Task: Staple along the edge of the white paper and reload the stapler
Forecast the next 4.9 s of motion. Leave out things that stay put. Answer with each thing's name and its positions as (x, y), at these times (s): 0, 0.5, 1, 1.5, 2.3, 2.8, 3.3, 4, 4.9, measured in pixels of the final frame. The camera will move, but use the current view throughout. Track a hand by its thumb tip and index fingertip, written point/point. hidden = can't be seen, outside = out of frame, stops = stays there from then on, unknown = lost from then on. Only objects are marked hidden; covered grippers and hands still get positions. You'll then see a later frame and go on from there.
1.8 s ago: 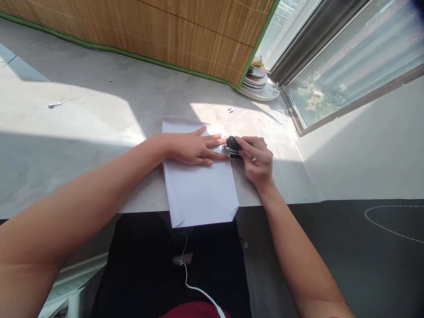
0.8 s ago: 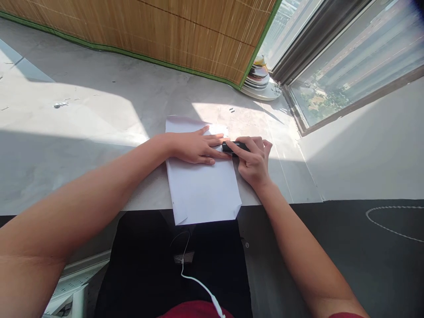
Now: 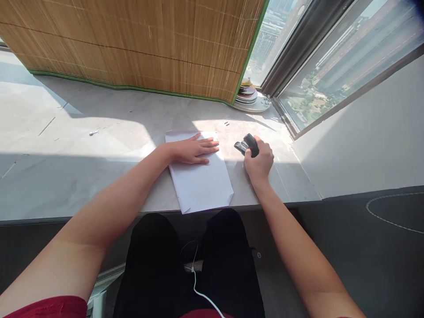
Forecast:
black stapler with orange button: (248, 146) (243, 144) (204, 147) (156, 154) (156, 154) (156, 154) (147, 157) (148, 156) (147, 148)
white paper: (199, 173) (199, 173) (204, 172) (231, 169) (153, 171) (139, 177) stops
left hand: (210, 162)/(222, 151) (159, 130)/(161, 123) (133, 146)/(129, 136) (125, 149)/(123, 137) (97, 148)/(105, 140) (95, 148)/(105, 139) (94, 147)/(104, 139) (71, 144)/(88, 134) outside
right hand: (251, 150)/(253, 137) (248, 150)/(250, 137) (212, 155)/(210, 145) (248, 139)/(244, 132) (154, 129)/(157, 120) (165, 130)/(167, 141) (136, 161)/(148, 154) (142, 164)/(148, 152) (133, 164)/(135, 146)

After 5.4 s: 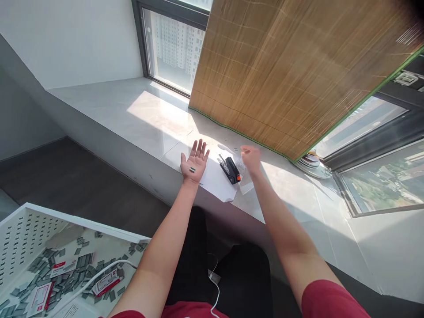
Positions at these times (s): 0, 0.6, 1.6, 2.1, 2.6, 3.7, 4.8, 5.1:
short staple strips: (192, 170) (187, 178) (153, 244) (130, 288) (115, 268) hidden hidden hidden
small red and white staple box: (64, 267) (64, 267) (64, 267) (64, 267) (64, 267) hidden (128, 257) (129, 256)
left hand: (182, 152)/(196, 138) (178, 156)/(192, 144) (150, 226)/(156, 230) outside unknown
right hand: (240, 152)/(238, 148) (229, 152)/(228, 149) (158, 233)/(158, 243) (122, 280)/(125, 278) (112, 268)/(119, 255) (150, 288)/(155, 288) (120, 280)/(124, 276) (117, 275)/(123, 273)

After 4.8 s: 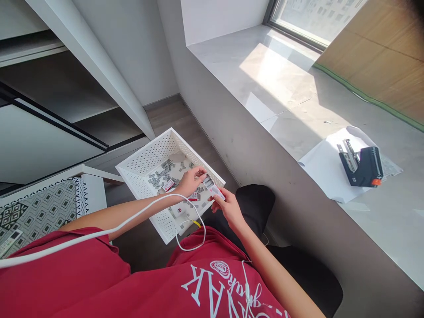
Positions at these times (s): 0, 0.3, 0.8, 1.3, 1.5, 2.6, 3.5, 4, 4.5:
black stapler with orange button: (362, 166) (362, 166) (362, 166) (362, 166) (362, 166) (362, 166) (362, 166) (362, 166) (358, 157)
silver staple strips: hidden hidden hidden (199, 183) (200, 185) (189, 179) (196, 181) (195, 173) hidden
left hand: (209, 176)/(206, 175) (210, 175)/(204, 174) (208, 174)/(211, 176) (203, 176)/(207, 175) (204, 181)/(207, 177) (190, 176)/(192, 174) (203, 175)/(199, 177) (206, 165)/(201, 168) (226, 130)/(222, 135)
right hand: (212, 195)/(212, 195) (213, 191)/(212, 193) (215, 195)/(215, 193) (213, 193)/(212, 196) (210, 192)/(208, 195) (209, 188)/(210, 193) (213, 203)/(207, 199) (218, 208)/(213, 208) (365, 164)/(382, 160)

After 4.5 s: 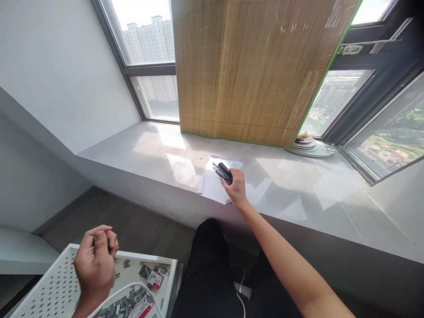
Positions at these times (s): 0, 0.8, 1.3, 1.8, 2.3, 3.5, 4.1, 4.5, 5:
black stapler with orange button: (224, 173) (249, 173) (251, 172) (250, 172) (250, 171) (254, 174) (256, 181) (252, 177) (225, 173)
silver staple strips: hidden hidden hidden (221, 154) (233, 164) hidden hidden hidden hidden
left hand: (106, 231)/(111, 232) (211, 161)/(213, 162) (218, 156)/(221, 157) (221, 151)/(222, 149) (234, 161)/(234, 153) (245, 173)/(244, 172) (246, 187)/(248, 172) (244, 178)/(240, 170) (197, 168)/(194, 165)
right hand: (224, 177)/(226, 172) (251, 178)/(250, 172) (251, 177)/(250, 172) (251, 177)/(250, 171) (251, 177)/(250, 171) (254, 178)/(253, 172) (260, 184)/(254, 178) (250, 181)/(248, 175) (225, 178)/(223, 172)

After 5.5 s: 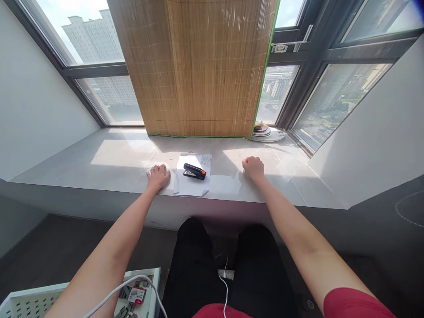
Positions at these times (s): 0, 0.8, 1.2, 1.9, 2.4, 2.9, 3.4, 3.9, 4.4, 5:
black stapler with orange button: (194, 171) (194, 171) (194, 171) (194, 171) (194, 171) (194, 171) (204, 172) (227, 173) stops
left hand: (167, 171)/(165, 168) (169, 170)/(166, 164) (169, 170)/(166, 165) (169, 170)/(166, 165) (170, 170)/(167, 164) (169, 170)/(167, 165) (168, 170)/(166, 165) (213, 178)/(215, 173) (215, 179)/(215, 172) (209, 178)/(210, 178)
right hand: (245, 162)/(242, 168) (250, 167)/(249, 170) (250, 167)/(248, 172) (250, 167)/(249, 171) (250, 166)/(251, 172) (199, 174)/(200, 174) (208, 178)/(206, 170) (231, 179)/(231, 172) (233, 177)/(232, 171) (245, 167)/(249, 177)

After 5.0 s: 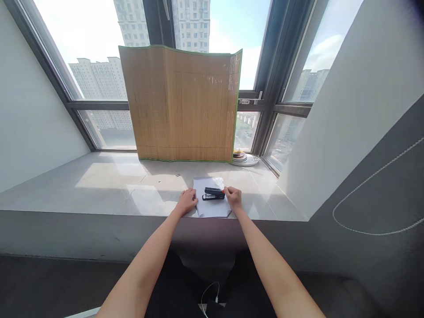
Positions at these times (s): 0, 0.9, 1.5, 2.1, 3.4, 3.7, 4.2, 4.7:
black stapler with orange button: (213, 193) (214, 193) (194, 198) (208, 191) (213, 194) stops
silver staple strips: hidden hidden hidden (182, 196) (186, 192) (228, 175) (238, 176) (238, 175)
left hand: (195, 198)/(196, 199) (196, 191)/(197, 190) (174, 195)/(182, 184) (174, 195)/(182, 184) (178, 190)/(189, 185) (180, 197)/(178, 192) stops
right hand: (225, 187)/(229, 196) (213, 195)/(215, 189) (201, 199)/(192, 200) (210, 192)/(209, 189) (187, 195)/(184, 198) (228, 176)/(226, 178) (239, 177)/(236, 176) (237, 190)/(235, 186)

